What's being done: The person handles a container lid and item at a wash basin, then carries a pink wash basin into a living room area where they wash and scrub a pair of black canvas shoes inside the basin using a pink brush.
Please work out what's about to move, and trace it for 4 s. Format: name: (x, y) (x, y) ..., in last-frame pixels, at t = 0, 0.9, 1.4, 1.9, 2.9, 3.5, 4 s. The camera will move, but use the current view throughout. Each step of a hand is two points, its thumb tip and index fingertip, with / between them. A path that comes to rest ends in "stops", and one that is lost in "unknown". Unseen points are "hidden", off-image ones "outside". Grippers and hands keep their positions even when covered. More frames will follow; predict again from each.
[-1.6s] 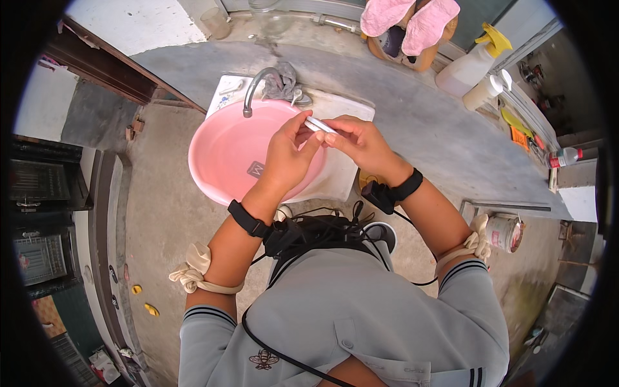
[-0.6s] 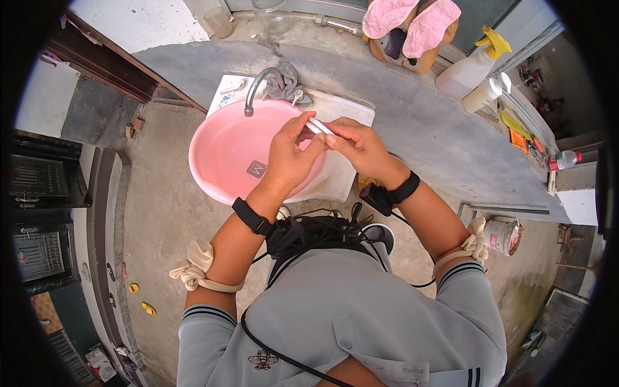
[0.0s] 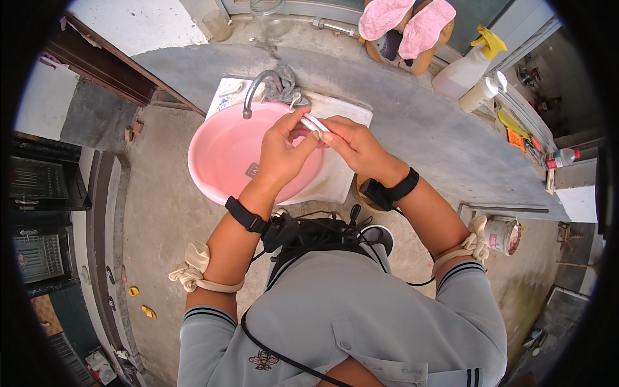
small white hinged case: (314, 124) (319, 130) (317, 125) (313, 126) (317, 120) (325, 135) (327, 137)
left hand: (317, 135)/(310, 112) (323, 138)/(316, 117) (321, 133)/(315, 115) (322, 129)/(315, 117) (323, 121)/(311, 105) (329, 143)/(313, 113) (331, 142)/(321, 120)
right hand: (327, 136)/(314, 122) (331, 143)/(328, 132) (328, 139)/(328, 130) (326, 139)/(325, 133) (333, 131)/(323, 113) (335, 149)/(320, 113) (339, 148)/(324, 116)

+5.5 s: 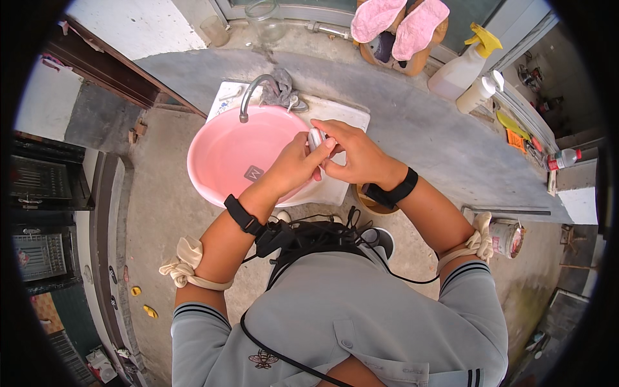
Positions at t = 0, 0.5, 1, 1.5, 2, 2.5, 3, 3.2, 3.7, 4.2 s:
small white hinged case: (316, 142) (315, 138) (310, 134) (312, 140) (318, 133) (322, 128) (326, 127) (325, 132) (325, 133) (321, 138)
left hand: (325, 129)/(322, 150) (318, 138)/(317, 141) (312, 120)/(322, 135) (304, 126)/(324, 134) (311, 123)/(321, 123) (315, 127)/(317, 116) (323, 140)/(318, 109) (322, 145)/(320, 113) (324, 144)/(322, 115) (321, 141)/(320, 123)
right hand: (328, 160)/(315, 122) (322, 158)/(312, 123) (319, 154)/(307, 110) (316, 159)/(311, 122) (321, 150)/(316, 113) (324, 137)/(320, 116) (327, 143)/(326, 117) (325, 150)/(328, 123) (323, 151)/(330, 128) (315, 159)/(326, 135)

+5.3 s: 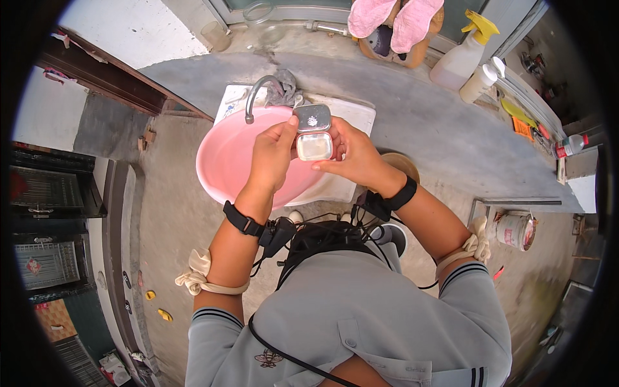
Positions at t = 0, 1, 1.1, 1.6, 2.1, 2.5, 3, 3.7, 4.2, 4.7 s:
small white hinged case: (313, 134) (230, 156) (232, 152) (236, 146) (242, 144) (249, 141) (254, 144) (248, 128) (246, 138) (244, 132)
left hand: (296, 119)/(307, 128) (228, 152)/(232, 147) (230, 149)/(235, 144) (232, 148)/(238, 144) (241, 135)/(246, 138) (242, 131)/(246, 129) (245, 132)/(251, 133) (241, 118)/(251, 120) (242, 131)/(249, 125) (237, 128)/(241, 124)
right hand: (315, 167)/(318, 122) (268, 138)/(263, 143) (245, 142)/(240, 147) (291, 146)/(288, 149) (251, 143)/(254, 144) (262, 137)/(257, 138) (266, 133)/(262, 133) (255, 119)/(253, 115) (251, 143)/(254, 135) (249, 129)/(250, 127)

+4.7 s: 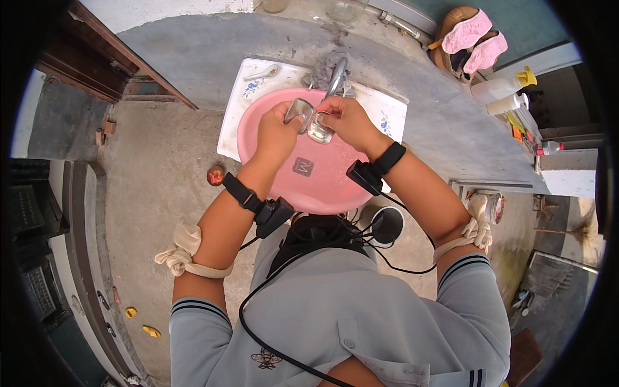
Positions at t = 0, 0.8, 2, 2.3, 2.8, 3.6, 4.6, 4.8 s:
small white hinged case: (310, 121) (306, 118) (320, 145) (323, 136) (344, 131) (325, 132) (316, 115) (315, 117)
left hand: (304, 115)/(304, 110) (296, 109)/(296, 102) (277, 128)/(264, 125) (293, 122)/(286, 123) (334, 140)/(331, 120) (322, 113)/(323, 117) (306, 98)/(316, 95) (315, 106)/(320, 95)
right hand: (320, 118)/(317, 115) (315, 121)/(311, 116) (323, 140)/(324, 135) (344, 133)/(342, 128) (357, 136)/(355, 118) (330, 126)/(322, 111) (327, 115)/(317, 98) (329, 110)/(317, 97)

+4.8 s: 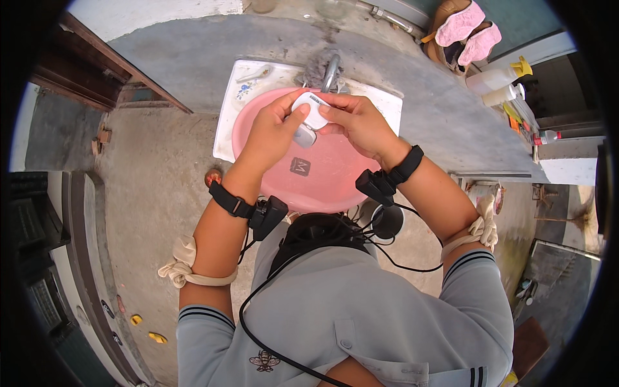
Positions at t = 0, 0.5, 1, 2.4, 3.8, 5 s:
left hand: (308, 106)/(313, 95) (287, 103)/(292, 86) (307, 110)/(306, 81) (294, 115)/(303, 98) (295, 122)/(295, 101) (304, 128)/(300, 95)
right hand: (322, 109)/(310, 97) (310, 131)/(313, 87) (312, 115)/(308, 94) (319, 104)/(313, 93) (317, 128)/(310, 107) (314, 133)/(315, 100)

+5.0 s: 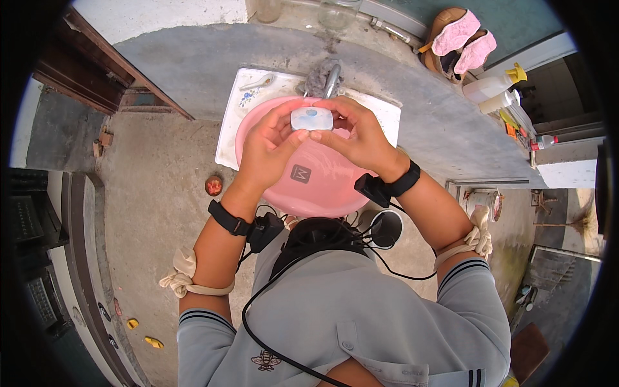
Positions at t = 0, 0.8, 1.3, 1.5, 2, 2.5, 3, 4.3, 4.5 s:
small white hinged case: (311, 119) (304, 136) (304, 116) (306, 117) (302, 118) (305, 118) (296, 124) (300, 120) (305, 122)
left hand: (307, 134)/(303, 102) (295, 111)/(303, 110) (296, 109)/(304, 107) (300, 118)/(298, 100) (302, 132)/(296, 100) (307, 131)/(301, 101) (300, 131)/(289, 100) (305, 126)/(298, 102) (308, 123)/(302, 102)
right hand: (316, 139)/(317, 108) (309, 124)/(306, 118) (316, 126)/(312, 105) (316, 126)/(307, 104) (315, 132)/(304, 104) (313, 132)/(306, 105) (311, 140)/(303, 122) (308, 140)/(304, 111) (309, 141)/(306, 110)

